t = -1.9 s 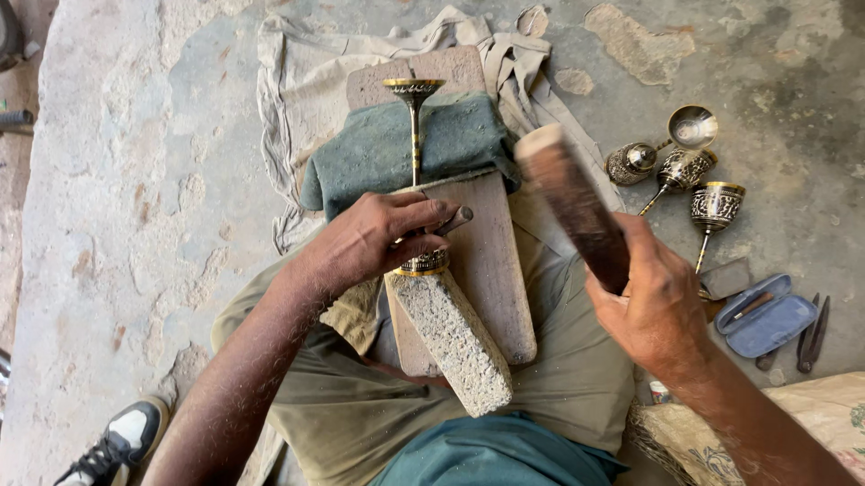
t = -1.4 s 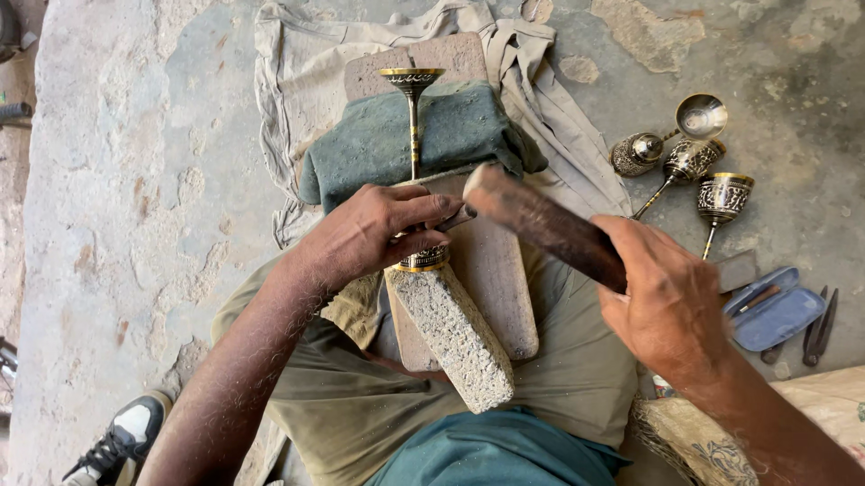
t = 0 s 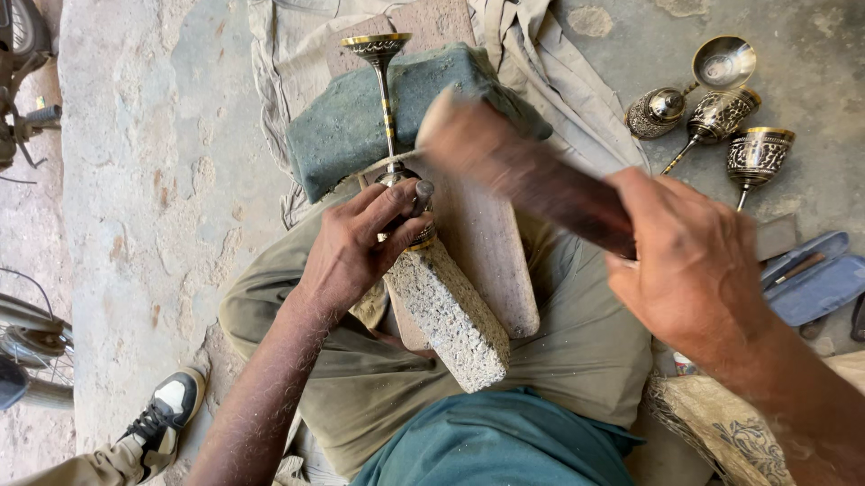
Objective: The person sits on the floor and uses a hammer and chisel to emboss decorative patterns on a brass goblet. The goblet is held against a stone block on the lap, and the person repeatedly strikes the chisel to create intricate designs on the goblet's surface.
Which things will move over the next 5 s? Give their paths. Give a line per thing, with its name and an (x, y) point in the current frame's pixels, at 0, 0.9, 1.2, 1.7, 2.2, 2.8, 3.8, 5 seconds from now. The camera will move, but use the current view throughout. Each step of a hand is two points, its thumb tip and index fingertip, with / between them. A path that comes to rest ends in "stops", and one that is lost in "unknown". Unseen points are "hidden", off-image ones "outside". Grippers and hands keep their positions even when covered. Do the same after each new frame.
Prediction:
dark wooden mallet stick: (547, 186) (551, 197) (637, 211) (568, 126) (582, 146) (558, 148) (555, 186) (544, 185)
small steel chisel: (420, 198) (430, 201) (412, 200) (419, 199) (401, 202) (407, 208) (423, 198) (433, 201)
left hand: (424, 229)/(414, 190) (428, 231)/(429, 192) (422, 228)/(415, 191) (422, 228)/(412, 188) (422, 225)/(400, 206) (423, 226)/(403, 216) (425, 224)/(420, 190) (421, 229)/(420, 193)
right hand: (609, 236)/(610, 189) (610, 236)/(617, 190) (561, 257)/(578, 233) (615, 222)/(612, 189) (619, 227)/(630, 181) (613, 214)/(611, 189) (611, 239)/(618, 198) (595, 239)/(596, 190)

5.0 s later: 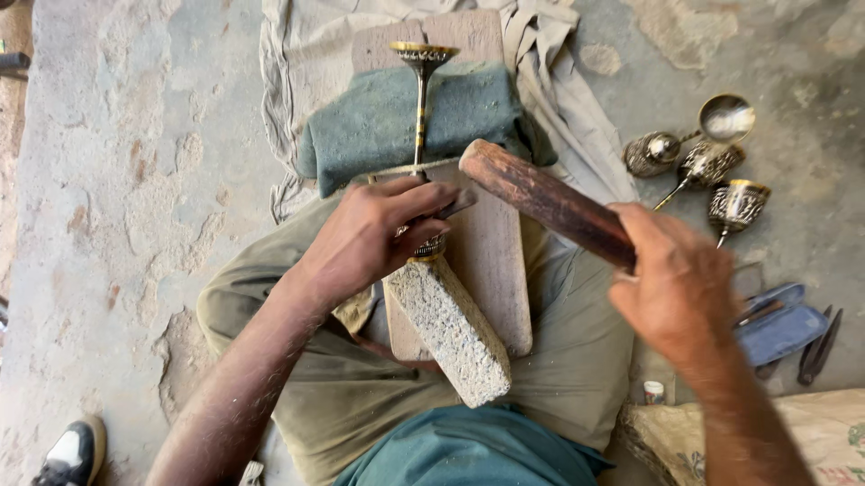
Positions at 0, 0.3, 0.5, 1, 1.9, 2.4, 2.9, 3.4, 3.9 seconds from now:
dark wooden mallet stick: (557, 205) (547, 202) (455, 160) (434, 181) (530, 208) (510, 212) (494, 174) (524, 213) (502, 180)
small steel chisel: (454, 205) (340, 231) (336, 235) (328, 247) (408, 224) (402, 225) (410, 209) (406, 226) (416, 212)
engraved brass goblet: (419, 169) (419, 169) (417, 191) (390, 201) (321, 219) stops
left hand: (438, 231)/(442, 196) (341, 245)/(326, 236) (304, 307)/(298, 282) (353, 270)/(339, 248) (421, 244)/(396, 205) (425, 239)/(405, 201) (423, 241)/(408, 198) (423, 244)/(413, 205) (421, 246)/(414, 207)
right hand: (598, 262)/(607, 216) (500, 273)/(514, 253) (440, 242)/(463, 210) (437, 248)/(448, 196) (634, 238)/(606, 196) (586, 234)/(561, 181) (581, 240)/(569, 178) stops

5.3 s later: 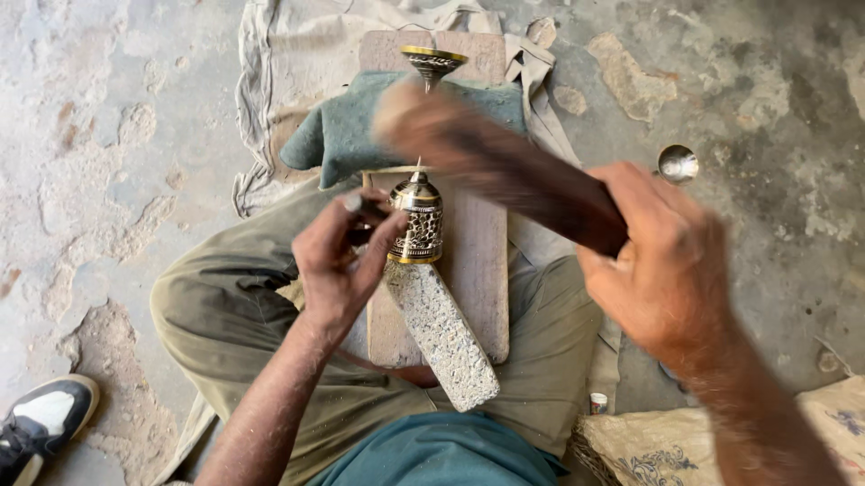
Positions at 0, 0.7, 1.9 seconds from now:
dark wooden mallet stick: (520, 173) (700, 141) (562, 174)
small steel chisel: (357, 209) (410, 166) (419, 170)
left hand: (407, 216)/(390, 194) (425, 194)/(412, 151) (426, 200)/(419, 151)
right hand: (584, 228)/(589, 201) (578, 243)/(604, 208) (623, 209)/(615, 141)

